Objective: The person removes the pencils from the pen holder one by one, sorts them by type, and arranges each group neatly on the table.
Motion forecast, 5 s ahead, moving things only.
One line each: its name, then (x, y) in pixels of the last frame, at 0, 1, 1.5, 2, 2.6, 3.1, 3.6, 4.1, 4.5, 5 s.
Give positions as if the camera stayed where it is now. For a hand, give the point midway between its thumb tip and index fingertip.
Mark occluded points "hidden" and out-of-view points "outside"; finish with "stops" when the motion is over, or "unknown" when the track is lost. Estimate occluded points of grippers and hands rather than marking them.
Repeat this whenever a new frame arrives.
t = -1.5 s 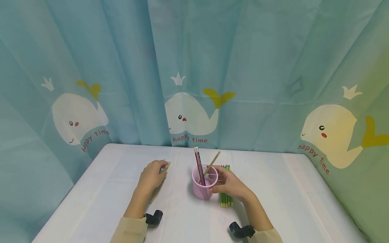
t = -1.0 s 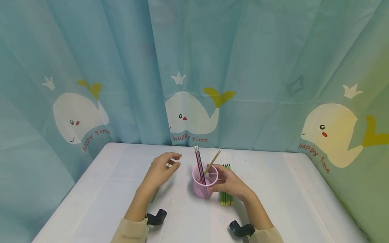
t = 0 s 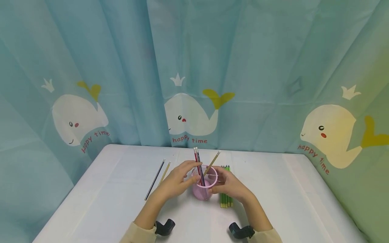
red striped pencil: (199, 168) (194, 164) (192, 161) (188, 157) (182, 154) (178, 161) (175, 167) (173, 177) (170, 180) (167, 184)
left hand: (201, 171) (196, 167) (194, 164) (189, 160) (183, 157) (180, 157) (176, 158) (177, 163) (175, 168) (172, 173)

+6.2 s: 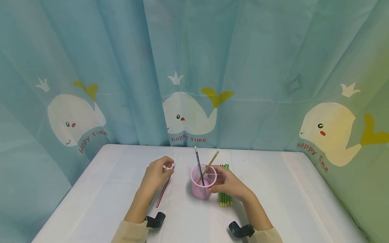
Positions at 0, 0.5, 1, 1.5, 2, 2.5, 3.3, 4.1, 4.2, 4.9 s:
dark blue striped pencil: (199, 167) (199, 167) (199, 167) (199, 167) (199, 167) (199, 167) (197, 165) (193, 162) (192, 162) (187, 158)
left hand: (173, 167) (179, 163) (188, 164) (191, 163) (197, 166) (199, 168) (197, 165) (193, 160) (192, 159) (187, 155)

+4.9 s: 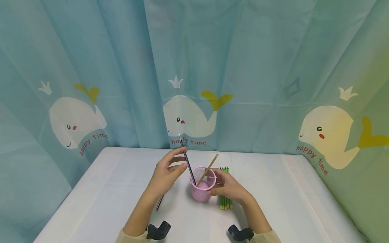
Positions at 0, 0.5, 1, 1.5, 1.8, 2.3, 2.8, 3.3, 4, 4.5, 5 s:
dark blue striped pencil: (187, 160) (179, 161) (168, 161) (160, 162) (158, 162) (153, 166) (151, 171) (149, 175) (148, 178) (151, 182) (151, 182)
left hand: (187, 157) (181, 157) (170, 155) (162, 152) (159, 152) (155, 155) (153, 160) (152, 163) (152, 167) (152, 171) (156, 166)

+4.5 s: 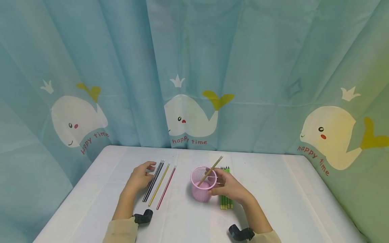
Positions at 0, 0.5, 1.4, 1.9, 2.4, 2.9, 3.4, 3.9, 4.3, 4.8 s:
yellow pencil: (210, 171) (210, 171) (210, 171) (209, 169) (206, 168) (202, 166) (194, 159) (190, 157) (183, 154) (176, 152)
left hand: (153, 170) (157, 165) (212, 177) (215, 179) (212, 177) (207, 172) (197, 162) (190, 158) (183, 154) (176, 151)

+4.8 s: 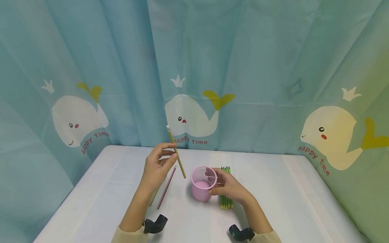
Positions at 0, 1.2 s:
yellow pencil: (176, 152) (163, 161)
left hand: (177, 151) (163, 152)

